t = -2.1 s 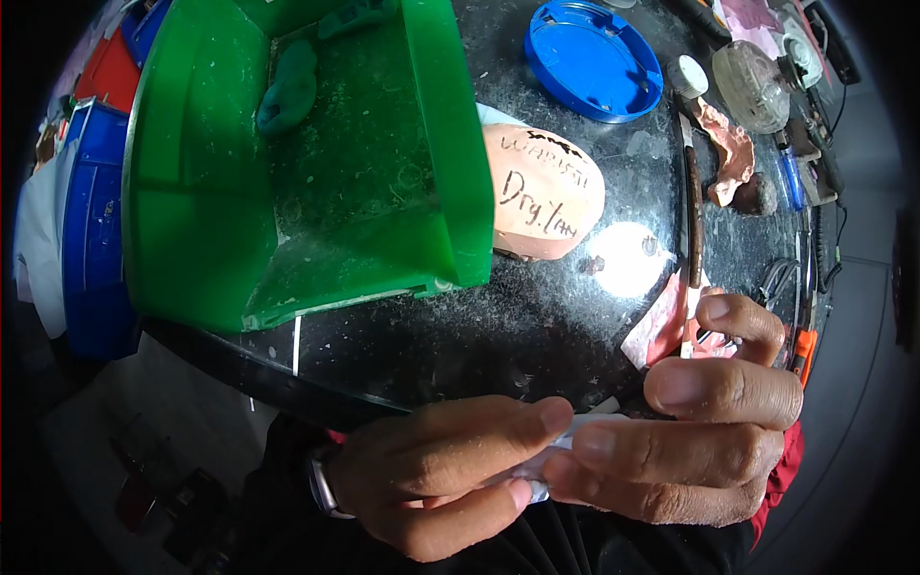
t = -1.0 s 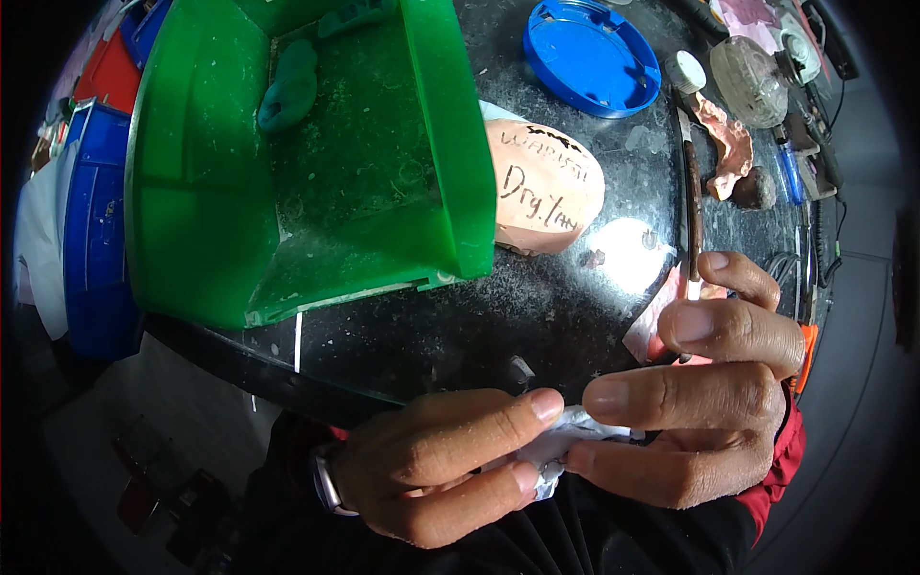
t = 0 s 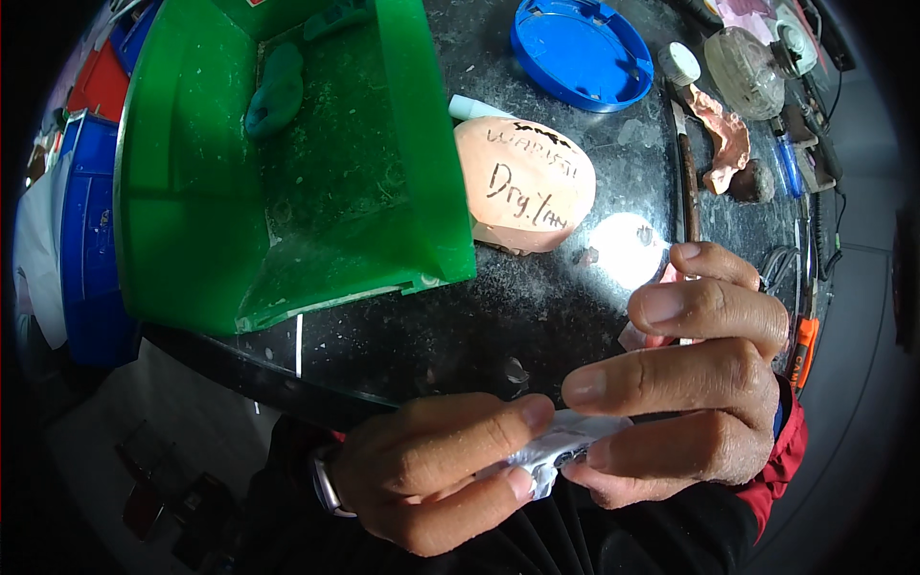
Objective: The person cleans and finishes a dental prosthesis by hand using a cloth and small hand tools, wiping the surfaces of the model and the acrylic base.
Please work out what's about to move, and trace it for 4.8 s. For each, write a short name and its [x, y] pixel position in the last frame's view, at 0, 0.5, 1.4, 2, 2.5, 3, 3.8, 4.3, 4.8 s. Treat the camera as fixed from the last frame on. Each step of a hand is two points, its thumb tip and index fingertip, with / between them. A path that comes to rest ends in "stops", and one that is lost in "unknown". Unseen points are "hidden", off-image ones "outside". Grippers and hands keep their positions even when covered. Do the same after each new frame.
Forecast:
pale blue dental cast: [553, 443] [523, 454] [519, 455] [534, 464] [535, 463] [526, 462] [516, 373] [513, 411] [513, 411]
small bent wire clasp: [565, 459] [549, 444] [539, 448] hidden hidden [544, 457] [591, 526] [611, 555] outside
left hand: [526, 444]/[514, 478] [515, 526]/[514, 442] [512, 541]/[504, 455] [530, 485]/[516, 491] [528, 476]/[518, 491] [530, 498]/[508, 473] [543, 481]/[532, 457] [599, 560]/[587, 556] outside
right hand: [549, 486]/[584, 448] [541, 470]/[584, 422] [530, 466]/[570, 418] [528, 475]/[567, 461] [528, 468]/[567, 459] [533, 465]/[565, 433] [568, 435]/[599, 435] [717, 453]/[754, 426] [772, 301]/[785, 292]

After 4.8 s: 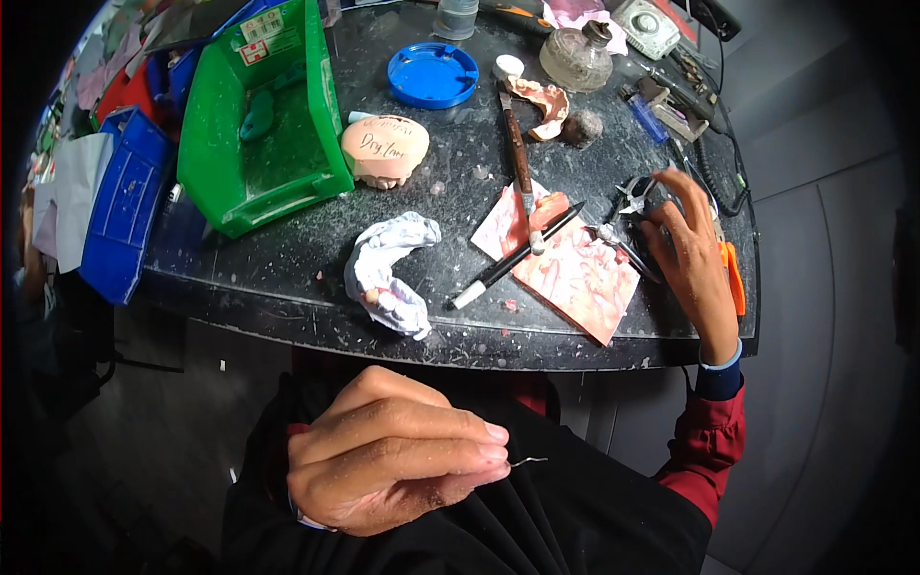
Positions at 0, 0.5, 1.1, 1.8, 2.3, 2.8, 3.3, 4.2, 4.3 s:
small bent wire clasp: [528, 461] [550, 504] [545, 499] hidden hidden hidden hidden hidden [506, 406]
steel pliers with dark handles: [635, 201] [653, 436] [566, 458] [557, 453] [554, 452] [552, 452] [550, 434] [605, 340] [629, 246]
left hand: [511, 473]/[481, 452] [513, 500]/[498, 499] [518, 505]/[497, 500] [525, 494]/[496, 497] [526, 477]/[520, 479] [517, 467]/[511, 470] [512, 458]/[512, 443] [464, 418]/[469, 412] [453, 410]/[454, 405]
right hand: [651, 226]/[660, 213] [603, 419]/[656, 390] [515, 433]/[571, 422] [513, 443]/[569, 418] [505, 449]/[554, 413] [516, 435]/[553, 411] [520, 417]/[558, 400] [587, 330]/[619, 336] [635, 272]/[650, 271]

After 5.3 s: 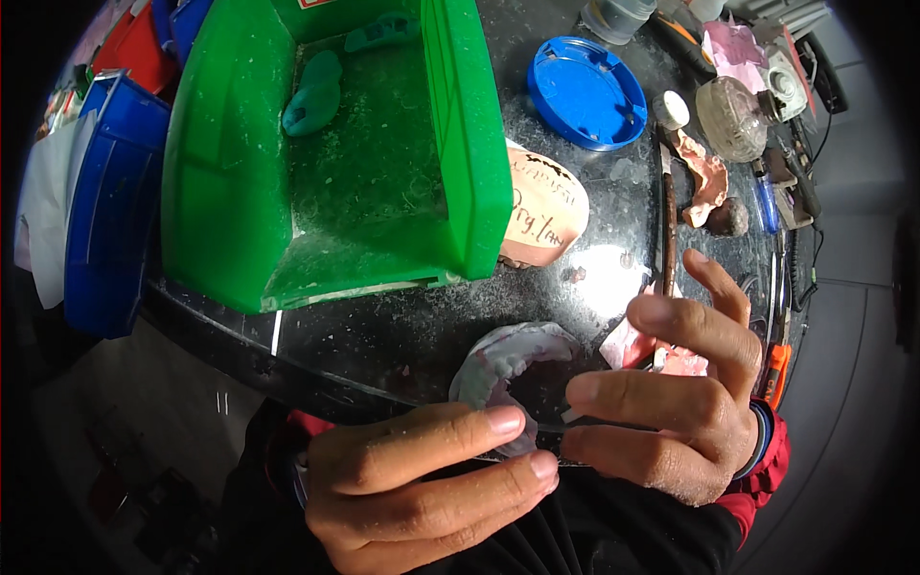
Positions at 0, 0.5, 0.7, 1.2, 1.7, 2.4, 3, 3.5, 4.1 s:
pale blue dental cast: [489, 377] [540, 408] [560, 397] [571, 423] [556, 439] [563, 446] [579, 436] [576, 448] [565, 457]
left hand: [526, 478]/[534, 470] [538, 474]/[548, 330] [542, 456]/[562, 405] [541, 438]/[544, 447] [528, 437]/[534, 451] [545, 440]/[540, 453] [544, 447]/[542, 470] [545, 451]/[537, 474] [532, 474]/[490, 496]
right hand: [594, 455]/[588, 436] [568, 405]/[590, 372] [572, 444]/[604, 411] [587, 460]/[600, 445] [568, 461]/[576, 451] [571, 487]/[582, 457] [547, 499]/[574, 461] [551, 501]/[575, 473] [562, 502]/[586, 470]

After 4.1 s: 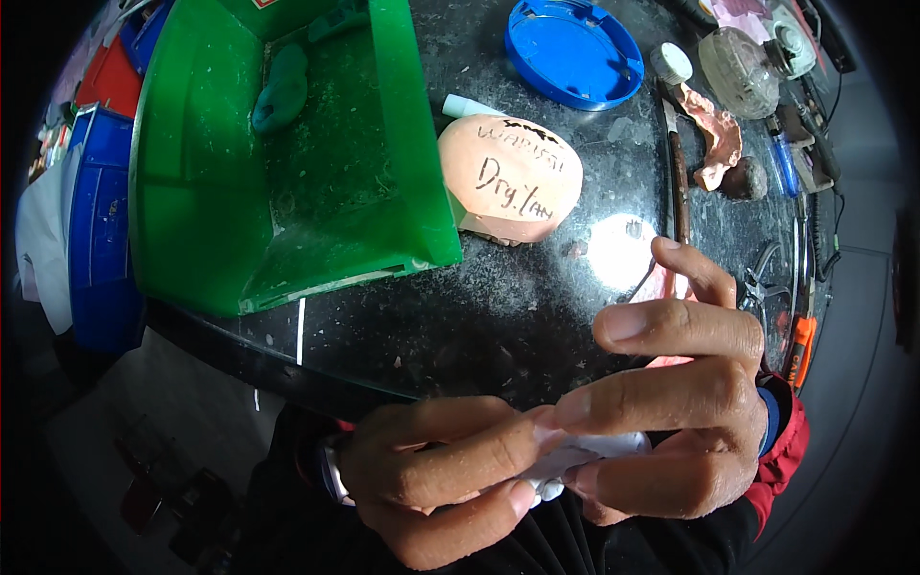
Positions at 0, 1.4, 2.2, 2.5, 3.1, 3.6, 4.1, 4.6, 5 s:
pale blue dental cast: [563, 457] [577, 455] [488, 347] stops
small bent wire clasp: hidden hidden [565, 479] [601, 500] [654, 528] [663, 563] outside outside [659, 556]
steel pliers with dark handles: [762, 287] [762, 287] [762, 287] [762, 287] [762, 287] [748, 520] [703, 535] [696, 541] [683, 524]
left hand: [528, 474]/[481, 498] [551, 464]/[510, 497] [550, 491]/[516, 472] [566, 538]/[585, 524] [617, 554]/[621, 559] outside outside outside outside/[623, 570]
right hand: [557, 508]/[583, 476] [566, 466]/[586, 481] [581, 487]/[581, 478] [591, 519]/[574, 545] [763, 336]/[783, 329] [755, 457]/[758, 456] [681, 480]/[704, 497] [662, 510]/[701, 511] [643, 531]/[694, 497]

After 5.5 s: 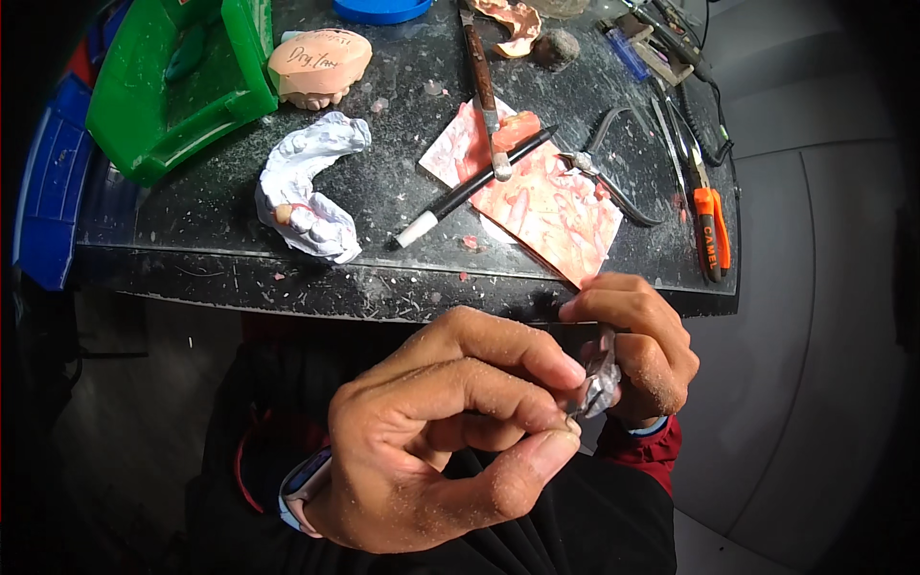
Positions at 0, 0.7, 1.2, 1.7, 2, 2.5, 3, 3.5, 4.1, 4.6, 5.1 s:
pale blue dental cast: [290, 184] [290, 184] [290, 184] [347, 188] [364, 194] [356, 204] [349, 216] [342, 218] [329, 244] [322, 250] [328, 252]
small bent wire clasp: [574, 417] [479, 407] [343, 168] [367, 166] [384, 174] [367, 173] hidden hidden hidden hidden hidden
steel pliers with dark handles: [599, 377] [640, 153] stops
left hand: [553, 453]/[536, 443] [435, 461]/[429, 445] [379, 290]/[268, 123] [359, 268]/[292, 158] [357, 253]/[312, 183] [362, 258]/[318, 205] [349, 240]/[306, 219] [359, 240]/[299, 215] [373, 342]/[306, 209] [353, 371]/[310, 187] [356, 372]/[321, 251]
right hand: [542, 391]/[603, 344] [515, 383]/[488, 381] [395, 154]/[356, 117] [379, 216]/[377, 155] [407, 232]/[377, 170] [362, 225]/[353, 185] [357, 229]/[350, 180] [338, 229]/[325, 189] [345, 237]/[344, 166] [344, 248]/[333, 171] [347, 238]/[328, 179]

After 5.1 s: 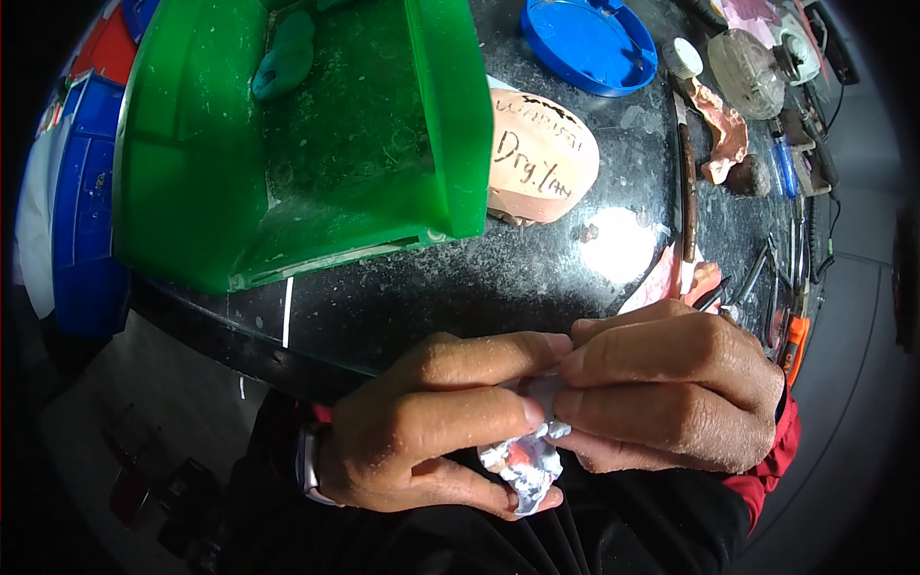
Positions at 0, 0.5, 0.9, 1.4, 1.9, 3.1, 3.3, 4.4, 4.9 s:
pale blue dental cast: [532, 431] [537, 432] [547, 435] [551, 427] [549, 426] [531, 428] [530, 431] [510, 425] [505, 443]
left hand: [532, 515]/[536, 447] [526, 487]/[519, 450] [522, 495]/[535, 454] [534, 453]/[538, 435] [529, 444]/[529, 442] [538, 482]/[519, 434] [529, 503]/[520, 430] [507, 527]/[504, 386] [493, 526]/[530, 444]
right hand: [554, 423]/[566, 398] [551, 435]/[575, 423] [564, 442]/[586, 431] [553, 443]/[589, 444] [547, 438]/[589, 437] [540, 426]/[589, 403] [543, 422]/[598, 398] [753, 313]/[764, 282] [715, 299]/[714, 260]

